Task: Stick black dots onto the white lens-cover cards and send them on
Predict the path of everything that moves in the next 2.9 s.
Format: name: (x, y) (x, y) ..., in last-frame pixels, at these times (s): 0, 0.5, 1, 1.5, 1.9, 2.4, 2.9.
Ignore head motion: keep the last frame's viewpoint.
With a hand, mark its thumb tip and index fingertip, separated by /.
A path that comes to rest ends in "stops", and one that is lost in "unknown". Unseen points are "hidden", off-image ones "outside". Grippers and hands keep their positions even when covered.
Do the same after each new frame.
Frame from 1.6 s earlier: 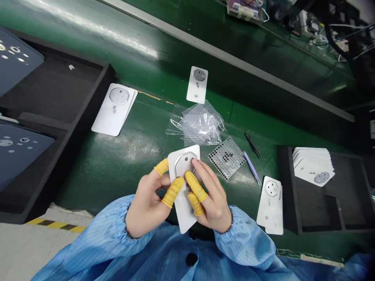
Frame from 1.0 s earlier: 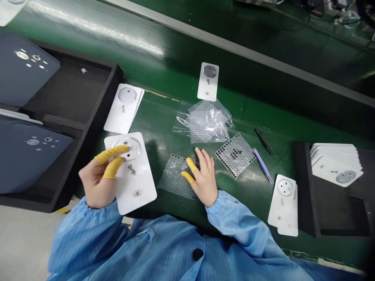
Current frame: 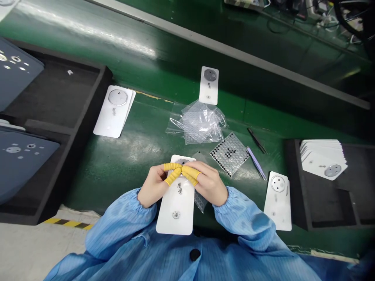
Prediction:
white lens-cover card: (178, 195) (187, 189) (159, 175) (182, 186) (185, 183) (187, 189) (192, 190)
nearly empty clear dot sheet: (200, 183) (203, 161) (195, 170) (195, 170) (195, 170) (195, 170) hidden
left hand: (187, 177)/(185, 172) (189, 177)/(188, 167) (160, 171)/(155, 154) (178, 187)/(183, 171) (179, 184)/(187, 174) (182, 186)/(188, 178) (187, 181)/(187, 163)
right hand: (187, 175)/(181, 171) (188, 170)/(183, 165) (190, 172)/(185, 168) (189, 185)/(176, 173) (187, 187)/(180, 174) (191, 191)/(181, 176) (207, 175)/(215, 152)

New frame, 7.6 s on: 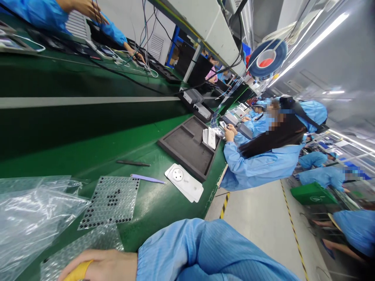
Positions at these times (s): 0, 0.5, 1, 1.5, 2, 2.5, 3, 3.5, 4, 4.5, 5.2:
nearly empty clear dot sheet: (85, 248) (85, 248) (85, 248) (85, 248) (85, 248) (85, 248) (85, 248) (73, 272) outside outside outside

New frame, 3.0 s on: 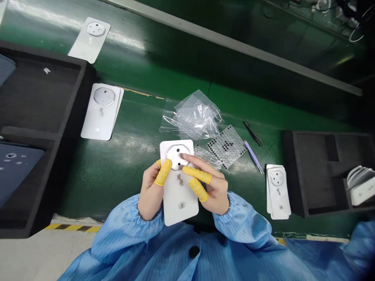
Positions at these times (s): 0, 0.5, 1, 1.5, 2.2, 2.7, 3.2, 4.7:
white lens-cover card: (179, 182) (144, 175) (174, 195) (173, 192) (173, 190) (143, 185) (154, 179) (178, 192)
nearly empty clear dot sheet: (206, 159) (201, 164) (203, 160) (202, 162) (196, 166) (158, 174) stops
left hand: (174, 162)/(178, 161) (146, 161)/(136, 154) (182, 182)/(185, 177) (176, 180)/(183, 178) (177, 180)/(182, 182) (137, 177)/(144, 157) (140, 183)/(134, 166) (180, 178)/(179, 168)
right hand: (194, 181)/(187, 171) (194, 174)/(189, 167) (194, 179)/(188, 170) (186, 177)/(182, 172) (189, 176)/(183, 171) (193, 170)/(189, 170) (182, 182)/(171, 177) (179, 182)/(192, 146)

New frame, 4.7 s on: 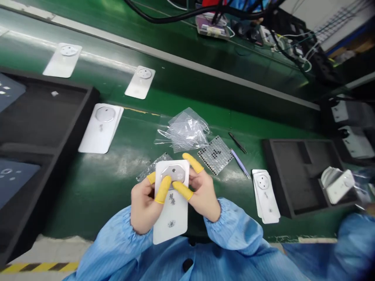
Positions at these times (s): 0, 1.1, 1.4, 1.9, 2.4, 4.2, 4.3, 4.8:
white lens-cover card: (172, 200) (267, 196) (267, 196) (267, 196) (267, 196) (266, 193) (270, 198) (269, 195)
white lens-cover card: (140, 82) (140, 82) (140, 82) (140, 82) (140, 82) (140, 82) (140, 82) (173, 82)
nearly empty clear dot sheet: (154, 169) (169, 180) (171, 190) (178, 200) (174, 205) (179, 192) stops
left hand: (173, 182)/(171, 174) (163, 184)/(160, 172) (169, 173)/(166, 172) (173, 189)/(174, 183) (162, 190)/(168, 184) unknown
right hand: (171, 185)/(182, 153) (171, 180)/(169, 169) (175, 187)/(171, 178) (175, 180)/(171, 179) (175, 182)/(173, 181) (276, 215)/(276, 201) (267, 213)/(268, 199) (253, 197)/(254, 190)

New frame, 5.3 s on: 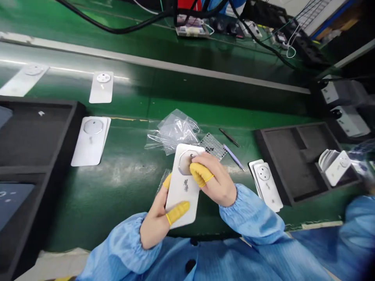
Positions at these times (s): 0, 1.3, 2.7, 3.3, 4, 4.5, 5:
white lens-cover card: (185, 185) (117, 182) (157, 195) (132, 183) (130, 199) (163, 195) (165, 196)
nearly empty clear dot sheet: (165, 183) (171, 191) (178, 179) (160, 163) stops
left hand: (187, 200)/(180, 173) (123, 182)/(118, 169) (158, 192)/(163, 191) (140, 170)/(139, 170) (121, 198)/(102, 173) (160, 199)/(162, 185) (163, 201)/(167, 187)
right hand: (198, 172)/(191, 161) (177, 185)/(174, 176) (172, 184)/(168, 183) (188, 172)/(186, 171) (175, 188)/(168, 186) (168, 197)/(154, 187) (171, 198)/(156, 187)

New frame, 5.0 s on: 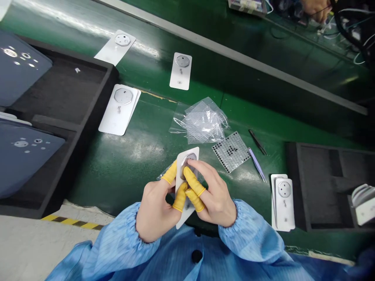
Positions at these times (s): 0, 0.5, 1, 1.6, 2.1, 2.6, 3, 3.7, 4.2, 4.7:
white lens-cover card: (187, 187) (267, 198) (286, 214) stops
white lens-cover card: (180, 71) (180, 71) (180, 71) (180, 71) (180, 71) (180, 71) (180, 71) (180, 71) (235, 81) (248, 55)
nearly empty clear dot sheet: (167, 173) (190, 176) (188, 178) (205, 195) (213, 213) (200, 216) (202, 123) (213, 131) stops
left hand: (186, 192)/(193, 180) (194, 182)/(200, 168) (187, 172)/(185, 159) (202, 182)/(203, 176) (200, 188)/(207, 186) (192, 189)/(195, 193) (194, 114)/(190, 111) (205, 104)/(205, 95) (218, 85)/(212, 75) (224, 75)/(219, 70)
right hand: (196, 191)/(185, 177) (270, 191)/(277, 181) (207, 181)/(212, 169) (206, 183)/(209, 170) (209, 185)/(209, 178) (222, 190)/(220, 189) (319, 196)/(320, 195) (262, 173)/(263, 172) (256, 172)/(257, 170) (253, 171)/(254, 168)

